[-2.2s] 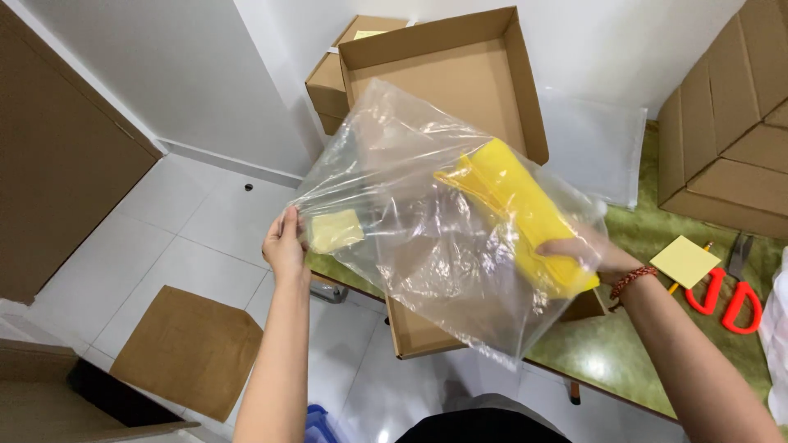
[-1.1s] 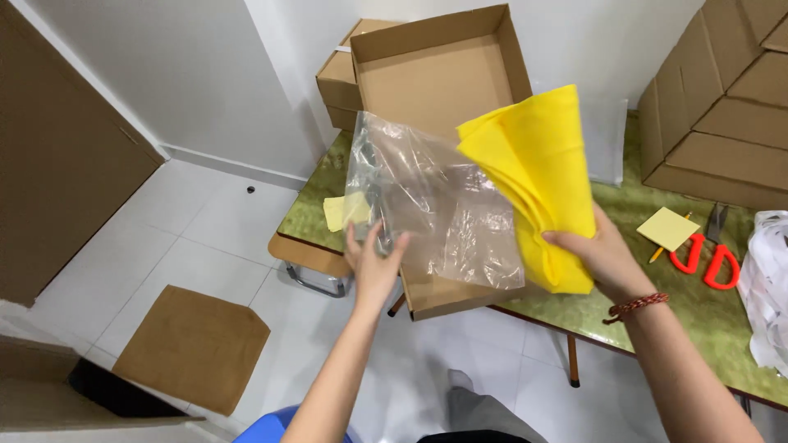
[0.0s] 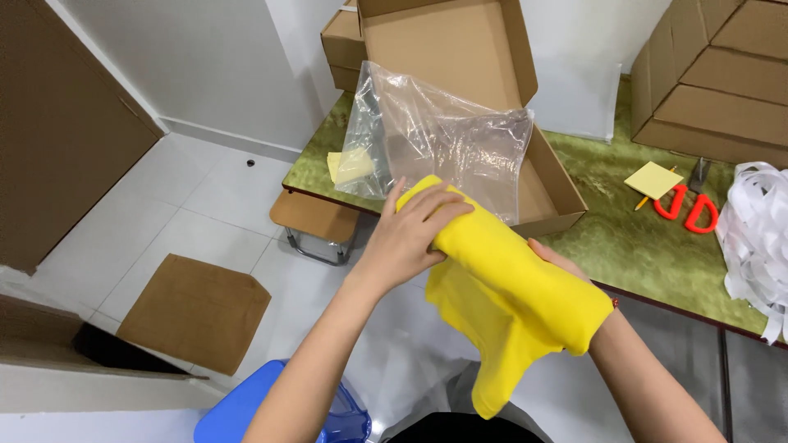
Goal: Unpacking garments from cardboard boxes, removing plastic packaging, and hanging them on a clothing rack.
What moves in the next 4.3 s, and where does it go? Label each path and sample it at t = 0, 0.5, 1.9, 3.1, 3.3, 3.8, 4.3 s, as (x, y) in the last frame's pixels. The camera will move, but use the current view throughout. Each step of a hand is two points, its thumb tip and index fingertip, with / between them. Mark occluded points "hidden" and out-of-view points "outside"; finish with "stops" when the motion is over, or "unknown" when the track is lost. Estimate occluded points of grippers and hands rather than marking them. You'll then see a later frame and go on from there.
yellow polo shirt with black trim: (511, 283) (488, 248) (468, 247) (554, 281) (632, 312) outside outside
left hand: (440, 252)/(469, 212) (429, 222)/(435, 206) (414, 194)/(417, 177) (568, 235)/(598, 234) (721, 263)/(748, 272) outside outside
right hand: (552, 246)/(513, 253) (558, 266)/(562, 223) (518, 238)/(578, 147) (601, 292)/(619, 228) (746, 321)/(750, 305) outside unknown

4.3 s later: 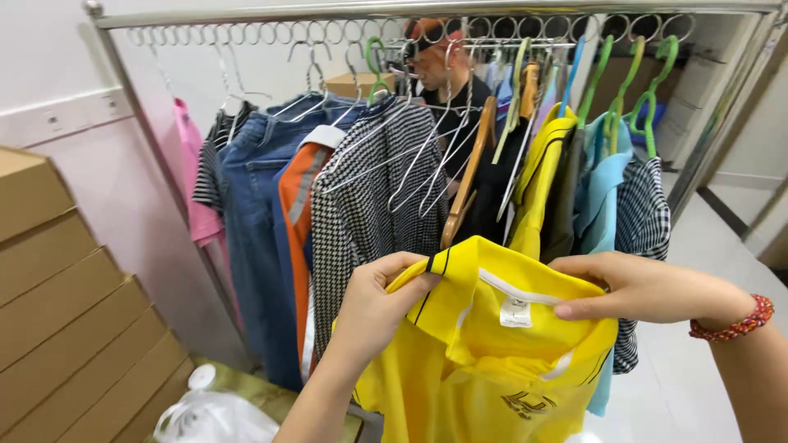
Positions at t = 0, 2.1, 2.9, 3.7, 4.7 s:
yellow polo shirt with black trim: (486, 363) outside outside outside outside
silver wire hanger: (516, 166) hidden outside outside outside
left hand: (437, 277)/(441, 272) (404, 362)/(401, 344) outside outside outside

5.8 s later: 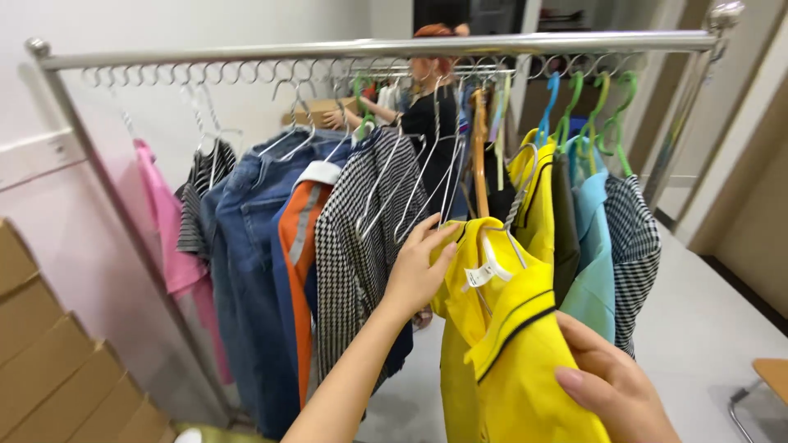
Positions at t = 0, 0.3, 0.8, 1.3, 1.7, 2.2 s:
yellow polo shirt with black trim: (517, 357) (483, 337) (484, 347) (446, 344) (408, 319) (401, 263)
silver wire hanger: (507, 234) (495, 222) (467, 237) (430, 260) (403, 173) (401, 137)
left hand: (452, 246)/(458, 225) (456, 228)/(454, 200) (446, 219)/(456, 202) (399, 203)/(421, 195) (342, 209)/(372, 209) (344, 233)/(369, 235)
right hand: (561, 374)/(538, 314) (509, 338)/(507, 297) (519, 359)/(497, 313) (517, 376)/(485, 328) (413, 244)/(402, 219) (397, 187)/(395, 189)

